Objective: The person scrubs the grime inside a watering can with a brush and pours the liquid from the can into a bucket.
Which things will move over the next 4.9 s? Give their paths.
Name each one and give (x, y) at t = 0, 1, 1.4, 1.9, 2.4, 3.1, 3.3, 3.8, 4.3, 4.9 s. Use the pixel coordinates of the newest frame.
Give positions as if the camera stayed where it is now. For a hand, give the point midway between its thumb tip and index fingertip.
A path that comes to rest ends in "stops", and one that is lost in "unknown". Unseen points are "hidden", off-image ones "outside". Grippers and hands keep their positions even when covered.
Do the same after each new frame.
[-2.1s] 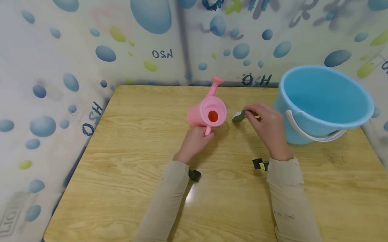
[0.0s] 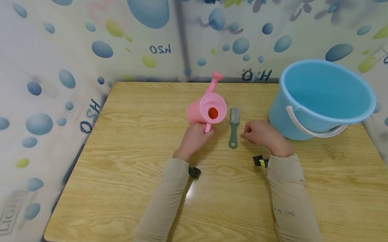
right hand: (241, 137) (232, 140) (234, 141) (238, 141) (235, 124) (270, 97) (289, 91) (368, 87) (371, 95) (366, 97)

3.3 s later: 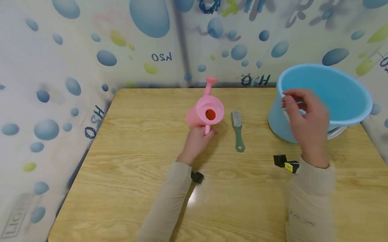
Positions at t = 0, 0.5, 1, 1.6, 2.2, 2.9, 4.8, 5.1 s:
pink watering can: (206, 111) (204, 110) (205, 111) (209, 111) (210, 113) (212, 113) (233, 81) (245, 78)
left hand: (207, 135) (211, 132) (213, 133) (213, 134) (214, 137) (215, 137) (235, 110) (246, 106)
right hand: (284, 94) (360, 89) (366, 97) (361, 99) (367, 104) (354, 102) stops

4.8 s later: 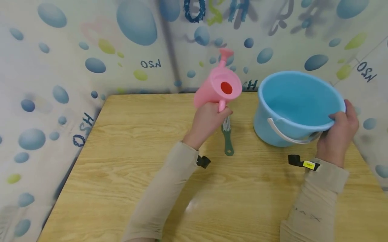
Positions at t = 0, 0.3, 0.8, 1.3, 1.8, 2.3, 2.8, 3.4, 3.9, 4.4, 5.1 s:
pink watering can: (218, 87) (230, 84) (239, 83) (246, 81) (250, 77) (253, 76) (257, 76) (263, 76) (266, 77) (269, 77) (271, 78)
left hand: (221, 115) (231, 111) (243, 109) (253, 108) (258, 107) (259, 108) (262, 104) (260, 106) (259, 110) stops

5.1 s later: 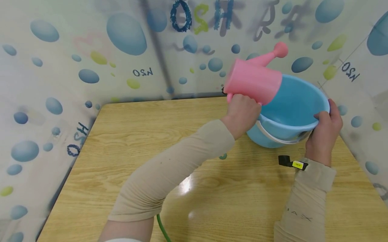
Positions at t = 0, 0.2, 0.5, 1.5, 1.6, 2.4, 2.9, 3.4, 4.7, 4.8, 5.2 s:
pink watering can: (255, 81) (255, 81) (255, 80) (256, 81) (257, 81) (257, 81) (259, 82) (262, 83) stops

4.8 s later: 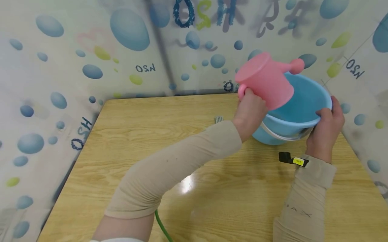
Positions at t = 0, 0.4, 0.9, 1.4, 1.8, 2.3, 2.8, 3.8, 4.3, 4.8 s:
pink watering can: (266, 81) (266, 80) (267, 80) (266, 80) (266, 80) (265, 81) (265, 81) (265, 82) (262, 81) (254, 81)

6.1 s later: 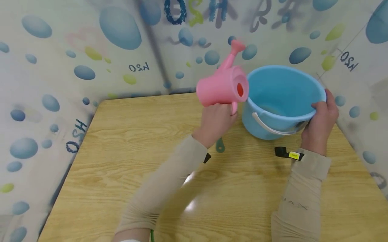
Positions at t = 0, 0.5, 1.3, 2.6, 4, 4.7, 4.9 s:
pink watering can: (223, 85) (223, 91) (224, 96) (224, 103) (179, 111) (159, 112) (158, 113)
left hand: (226, 112) (228, 117) (233, 120) (224, 126) (183, 130) (163, 130) (161, 130)

